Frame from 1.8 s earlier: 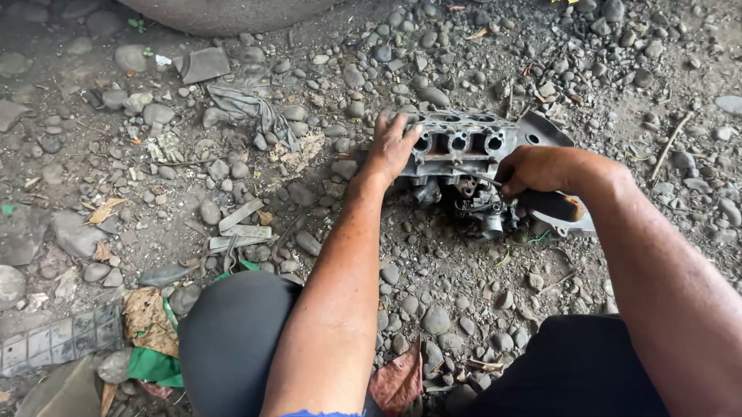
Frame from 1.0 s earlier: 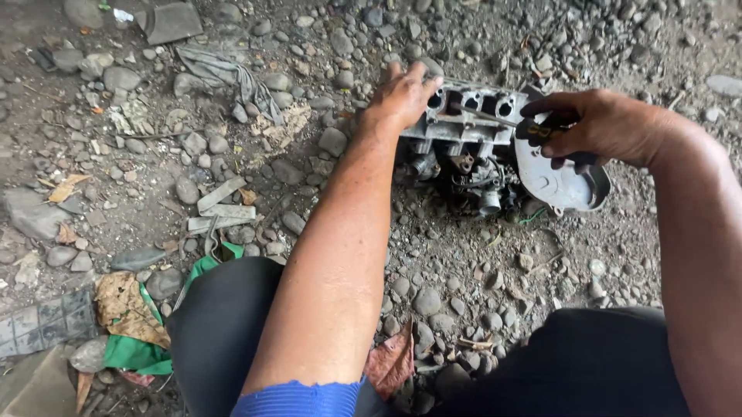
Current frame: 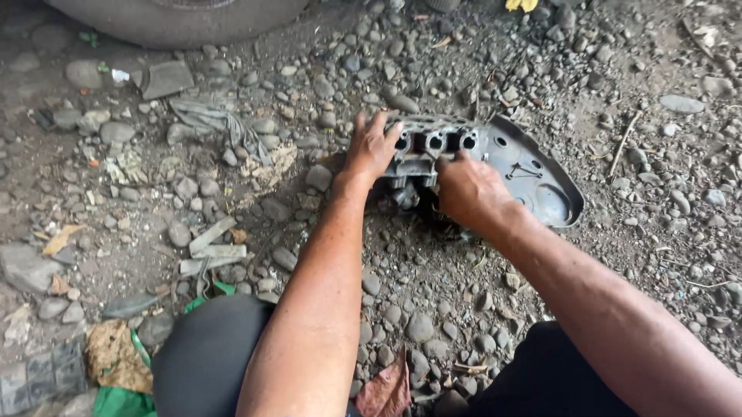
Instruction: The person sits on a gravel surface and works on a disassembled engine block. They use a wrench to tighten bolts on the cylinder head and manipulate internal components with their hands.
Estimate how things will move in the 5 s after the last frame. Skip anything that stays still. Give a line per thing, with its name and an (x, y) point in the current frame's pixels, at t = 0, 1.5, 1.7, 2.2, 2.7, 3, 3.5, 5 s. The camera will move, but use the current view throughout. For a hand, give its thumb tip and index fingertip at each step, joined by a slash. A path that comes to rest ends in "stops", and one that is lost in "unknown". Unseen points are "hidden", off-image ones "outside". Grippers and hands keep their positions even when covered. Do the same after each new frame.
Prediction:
screwdriver with black and orange handle: hidden (401, 124) (407, 145) (440, 137) (427, 136) (451, 121) (498, 173) (447, 215)
left hand: (400, 123)/(391, 118) (393, 130)/(393, 121) (398, 125)/(390, 121) (396, 128)/(388, 124) (396, 126)/(389, 122) (394, 129)/(390, 124) (392, 127)/(388, 123) (316, 164)/(321, 170)
right hand: (452, 192)/(442, 173) (403, 119)/(406, 104) (400, 148)/(414, 136) (414, 162)/(411, 143) (405, 161)/(404, 145) (425, 144)/(426, 130) (503, 120)/(503, 123) (461, 167)/(475, 156)

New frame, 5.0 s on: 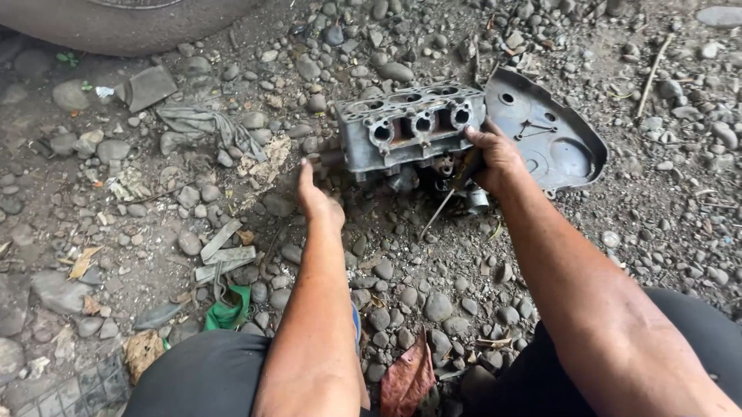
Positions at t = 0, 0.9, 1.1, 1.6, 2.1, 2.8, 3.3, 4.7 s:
metal cylinder head assembly: (415, 141) (414, 128) (403, 133) (408, 138) (403, 127) (423, 126) (414, 132) (415, 121)
screwdriver with black and orange handle: (456, 185) (453, 181) (450, 172) (449, 191) (450, 169) (498, 116) (477, 81) (507, 54)
left hand: (306, 154)/(315, 158) (334, 117)/(330, 127) (333, 130)/(338, 136) (337, 136)/(335, 148) (346, 157)/(341, 167) (384, 96)/(358, 88) (383, 91)/(356, 76) (367, 86)/(356, 84)
right hand: (465, 131)/(480, 115) (470, 125)/(474, 120) (455, 113)/(469, 101) (457, 127)/(481, 112) (453, 112)/(475, 99) (477, 77)/(485, 67) (470, 27)/(478, 31) (541, 31)/(546, 23)

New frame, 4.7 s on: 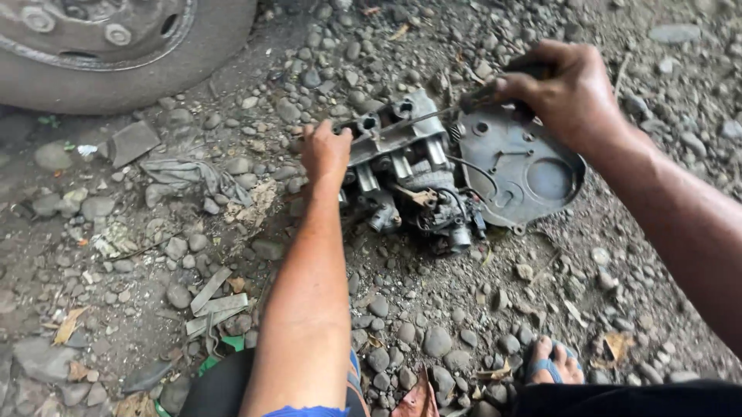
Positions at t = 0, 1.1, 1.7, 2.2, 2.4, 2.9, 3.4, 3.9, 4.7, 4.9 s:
screwdriver with black and orange handle: (470, 104) (459, 156) (437, 132) (426, 141) (435, 120) (433, 129) (425, 138) (423, 139) (431, 132) (430, 133)
left hand: (345, 132)/(335, 130) (360, 130)/(336, 120) (355, 130)/(336, 121) (351, 131)/(336, 121) (347, 133)/(333, 121) (349, 134)/(334, 121) stops
right hand: (498, 83)/(502, 75) (468, 167)/(448, 148) (479, 147)/(448, 143) (475, 151)/(444, 146) (483, 138)/(445, 128) (474, 138)/(438, 137) (459, 158)/(452, 158) (466, 147)/(436, 153) (472, 143)/(437, 137) (470, 150)/(438, 141)

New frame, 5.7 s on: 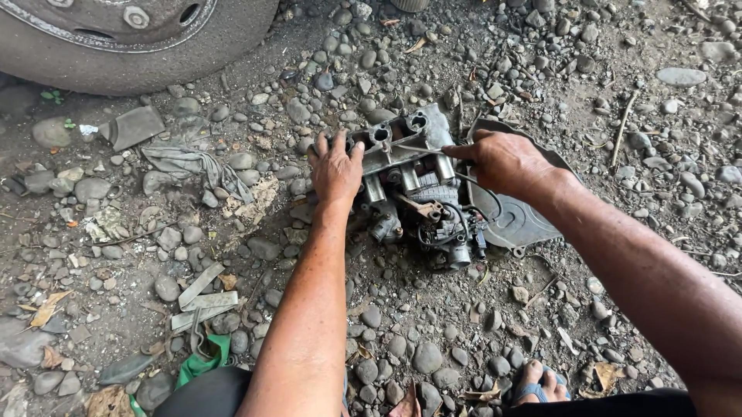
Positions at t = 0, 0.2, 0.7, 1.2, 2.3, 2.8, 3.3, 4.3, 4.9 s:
screwdriver with black and orange handle: (438, 152) (435, 153) (432, 154) (435, 157) (444, 158) (452, 160) (454, 161) (437, 158) (497, 177)
right hand: (470, 174)/(441, 156) (468, 177)/(441, 161) (469, 184)/(442, 162) (476, 172)/(469, 176) (476, 183)/(445, 173) (484, 175)/(472, 180) (476, 181)/(466, 183) (479, 165)/(457, 178) (501, 197)/(469, 175)

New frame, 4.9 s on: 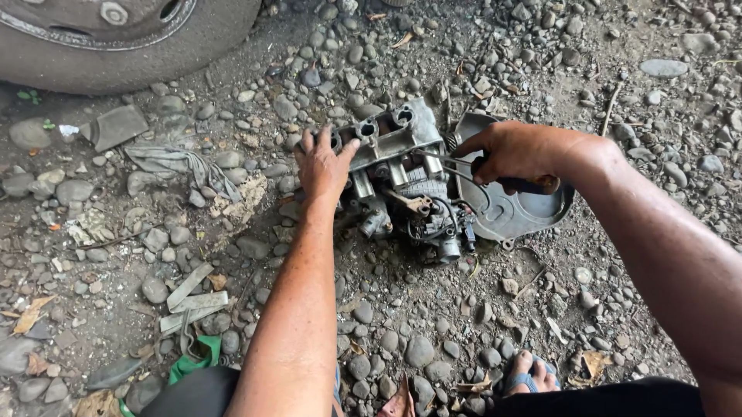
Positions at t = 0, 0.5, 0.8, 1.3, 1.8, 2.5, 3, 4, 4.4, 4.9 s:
screwdriver with black and orange handle: (482, 169) (444, 150) (438, 147) (422, 141) (428, 150) (414, 156) (410, 155) (417, 151) (419, 151) (409, 162)
right hand: (486, 189)/(455, 168) (470, 184)/(462, 175) (467, 170)/(472, 174) (446, 173)/(449, 166) (462, 181)/(445, 165) (440, 185)/(424, 164) (434, 188)/(415, 163) (464, 168)/(455, 168) (442, 178)/(432, 177) (435, 180)/(428, 179)

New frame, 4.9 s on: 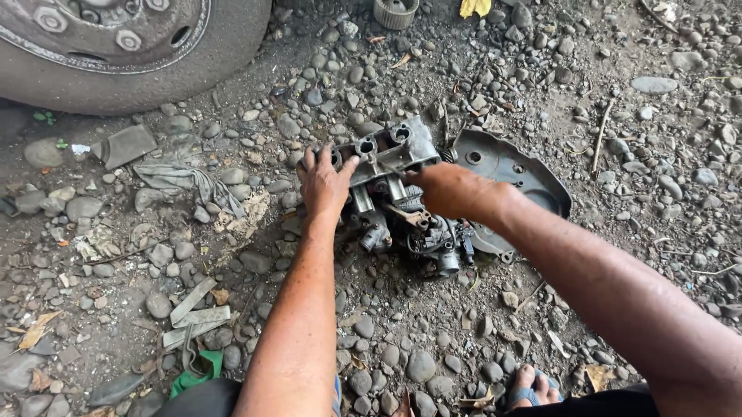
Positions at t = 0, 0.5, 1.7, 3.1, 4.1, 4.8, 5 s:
screwdriver with black and orange handle: (406, 178) (449, 210) (444, 200) (428, 170) (427, 163) (411, 171) (419, 164)
right hand: (431, 196)/(424, 194) (408, 208)/(405, 204) (420, 196)/(415, 190) (452, 202)/(427, 174) (457, 196)/(432, 172) (436, 200)/(410, 176) (450, 195)/(425, 169)

